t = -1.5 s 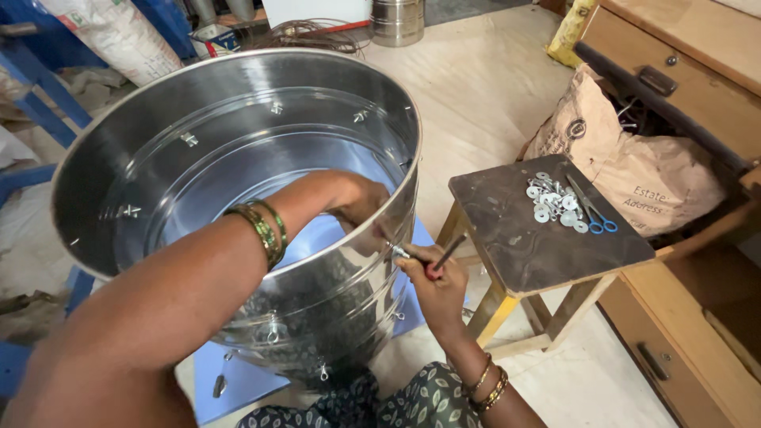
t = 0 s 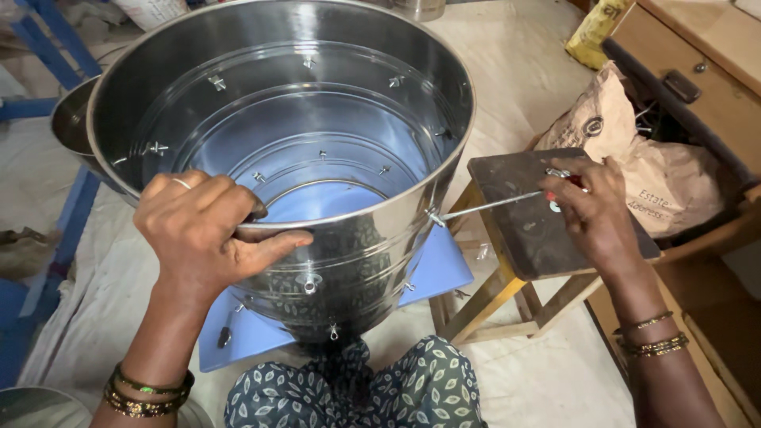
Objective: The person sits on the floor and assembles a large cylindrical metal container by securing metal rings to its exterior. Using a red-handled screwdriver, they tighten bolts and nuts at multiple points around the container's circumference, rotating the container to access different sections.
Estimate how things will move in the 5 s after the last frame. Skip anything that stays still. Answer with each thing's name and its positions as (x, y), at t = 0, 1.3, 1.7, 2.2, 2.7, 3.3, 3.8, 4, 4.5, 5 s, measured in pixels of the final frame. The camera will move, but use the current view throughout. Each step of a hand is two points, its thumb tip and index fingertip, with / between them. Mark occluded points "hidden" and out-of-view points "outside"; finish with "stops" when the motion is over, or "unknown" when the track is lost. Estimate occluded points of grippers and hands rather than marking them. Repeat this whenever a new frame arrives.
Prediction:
large steel cylindrical container: (291, 166) (279, 176) (275, 177) (271, 175) (274, 187) (259, 202) (268, 190) (279, 196) stops
red-handled screwdriver: (541, 193) (540, 179) (516, 170) (460, 238) (399, 278) (432, 209) (472, 273) (439, 290) (400, 314) (382, 313)
small dark metal wrench: (254, 210) (252, 220) (253, 221) (254, 225) (255, 230) (168, 230) hidden hidden hidden hidden
left hand: (316, 235)/(242, 227) (313, 232)/(242, 233) (313, 233)/(242, 235) (308, 235)/(234, 243) (307, 223)/(248, 233) (213, 222)/(162, 242) (199, 209)/(165, 233) (169, 290)/(162, 276) (377, 353)/(379, 333) (368, 340)/(381, 335)
right hand: (563, 200)/(545, 184) (559, 172)/(562, 160) (542, 160)/(527, 146) (461, 244)/(463, 237) (352, 341)/(365, 305) (420, 201)/(456, 165) (507, 269)/(508, 260) (443, 307)/(444, 290) (384, 341)/(386, 340) (374, 349)/(381, 344)

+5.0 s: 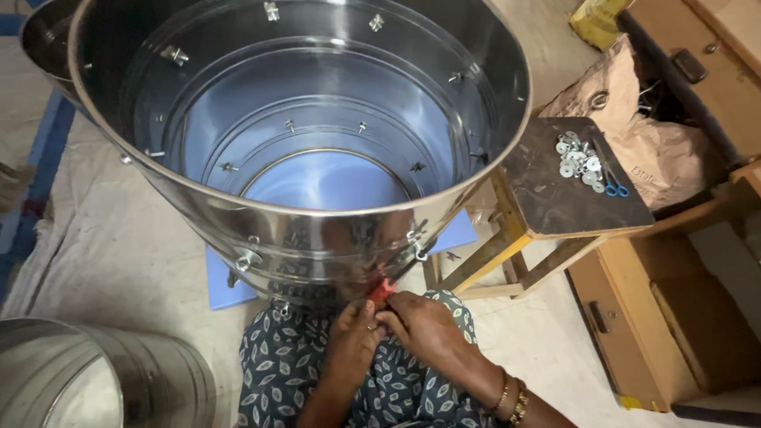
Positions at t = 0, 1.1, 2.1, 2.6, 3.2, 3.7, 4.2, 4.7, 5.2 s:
large steel cylindrical container: (307, 149) (307, 149) (307, 149) (307, 149) (307, 149) (321, 134) (310, 126) (310, 132) (308, 132)
red-handled screwdriver: (390, 279) (324, 274) (573, 177) (567, 179) outside (656, 183) (635, 176) (564, 191) (521, 185)
left hand: (370, 305)/(382, 300) (245, 303)/(206, 280) (554, 198)/(568, 166) (570, 207)/(571, 147) outside (557, 166)/(508, 152) (400, 190)/(353, 206) (356, 175)/(302, 207) (356, 180)/(303, 212)
right hand: (381, 315)/(387, 310) (432, 266)/(424, 252) (401, 302)/(398, 296) (405, 297)/(403, 291) (591, 227)/(682, 165) (684, 160)/outside (670, 185)/(737, 147) (610, 189)/(681, 141) (559, 160)/(615, 102)

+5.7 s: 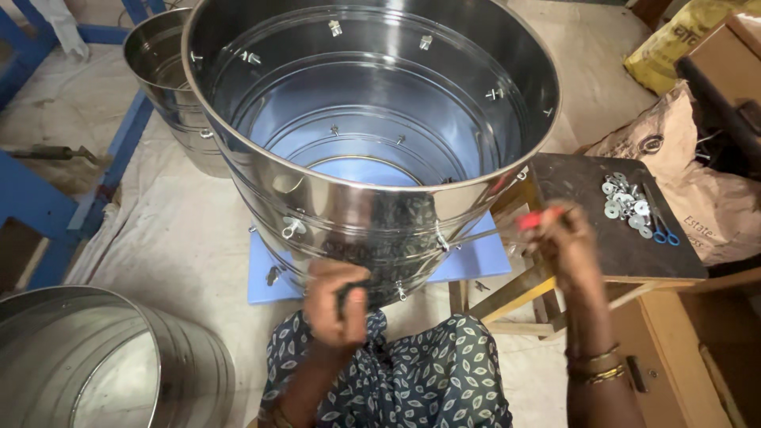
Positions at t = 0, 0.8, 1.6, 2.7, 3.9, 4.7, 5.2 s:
red-handled screwdriver: (514, 225) (340, 280) (543, 198) (365, 307) (482, 224) (559, 166) (691, 157)
small dark metal wrench: (346, 295) (248, 309) hidden (283, 350) hidden hidden hidden
left hand: (357, 284)/(356, 269) (299, 304)/(279, 287) (433, 288)/(434, 248) (316, 352)/(315, 330) (433, 212)/(406, 193) (423, 203)/(390, 213) (339, 163)/(310, 192)
right hand: (544, 215)/(545, 206) (369, 319)/(368, 299) (584, 171)/(608, 152) (384, 327)/(378, 322) (474, 194)/(477, 130) (658, 91)/(665, 62) outside

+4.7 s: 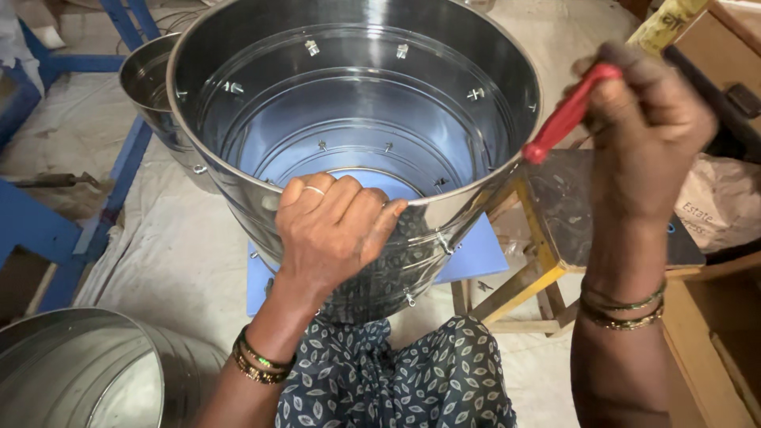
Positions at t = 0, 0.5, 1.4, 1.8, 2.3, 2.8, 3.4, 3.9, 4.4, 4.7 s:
red-handled screwdriver: (531, 157) (659, 142) (548, 146) (526, 168) (450, 245) (413, 265) (504, 175) (459, 235) (427, 266) (393, 302)
small dark metal wrench: hidden hidden hidden hidden hidden (337, 319) (354, 300) (357, 310) (358, 318) (359, 323)
left hand: (404, 199)/(373, 210) (323, 166)/(298, 195) (232, 103)/(223, 155) (225, 102)/(225, 145) (417, 299)/(414, 280) (371, 307)/(358, 291) (385, 290)/(377, 266) (429, 286)/(426, 269) (411, 303)/(418, 297) (383, 309)/(388, 307)
right hand: (615, 80)/(618, 53) outside (621, 91)/(633, 60) (593, 114)/(593, 99) (461, 267)/(454, 256) (406, 313)/(405, 289) (527, 127)/(553, 94) (469, 260)/(469, 241) (425, 322)/(428, 309) (409, 319)/(378, 308)

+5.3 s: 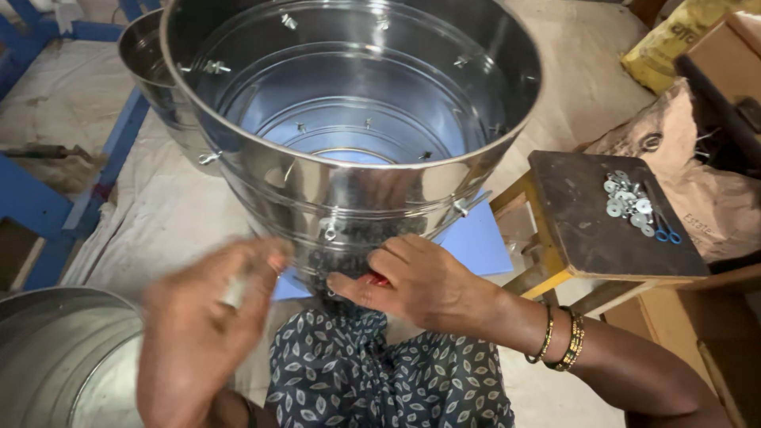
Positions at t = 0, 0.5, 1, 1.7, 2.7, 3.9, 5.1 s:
large steel cylindrical container: (352, 126) (350, 132) (353, 125) (366, 118) (339, 120) (352, 129) (356, 132)
red-handled screwdriver: (398, 267) (431, 224) (468, 198) (514, 165) outside (553, 158) (411, 254)
left hand: (276, 257)/(284, 241) (352, 167)/(326, 166) (353, 177)/(327, 170) (350, 172)/(328, 170) (553, 94)/(527, 100) (420, 143)/(376, 162) (372, 283)/(374, 268)
right hand: (374, 288)/(333, 280) (374, 287)/(348, 279) (441, 168)/(459, 146) (554, 105)/(564, 97) outside (633, 94)/(646, 83) (386, 285)/(383, 277)

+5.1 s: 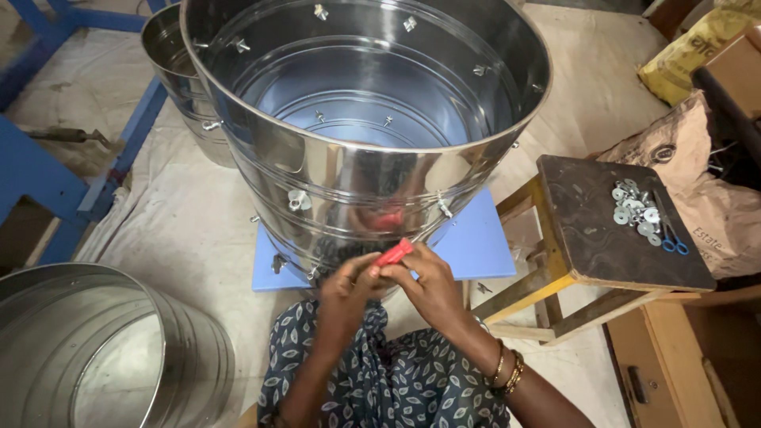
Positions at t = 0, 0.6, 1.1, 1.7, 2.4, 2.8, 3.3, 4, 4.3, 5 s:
red-handled screwdriver: (414, 243) (486, 178) (439, 225) (431, 192) (466, 206) (432, 232) (419, 216) (476, 197) (435, 232) (436, 186)
small dark metal wrench: hidden hidden hidden (380, 233) (388, 302) (363, 283) (327, 255) (386, 282) (381, 275) (362, 250)
left hand: (374, 269)/(377, 255) (435, 222)/(429, 186) (412, 268)/(406, 247) (427, 211)/(414, 169) (411, 296)/(415, 288) (413, 265)/(411, 255) (354, 241)/(343, 227) (406, 274)/(411, 264) (415, 269)/(414, 250) (399, 232)/(396, 197)
right hand: (387, 271)/(385, 262) (506, 152)/(541, 113) (428, 253)/(429, 250) (431, 207)/(429, 164) (515, 181)/(518, 193) (426, 254)/(425, 244) (395, 249)/(382, 226) (529, 174)/(547, 152) (438, 258)/(430, 255) (426, 191)/(435, 143)

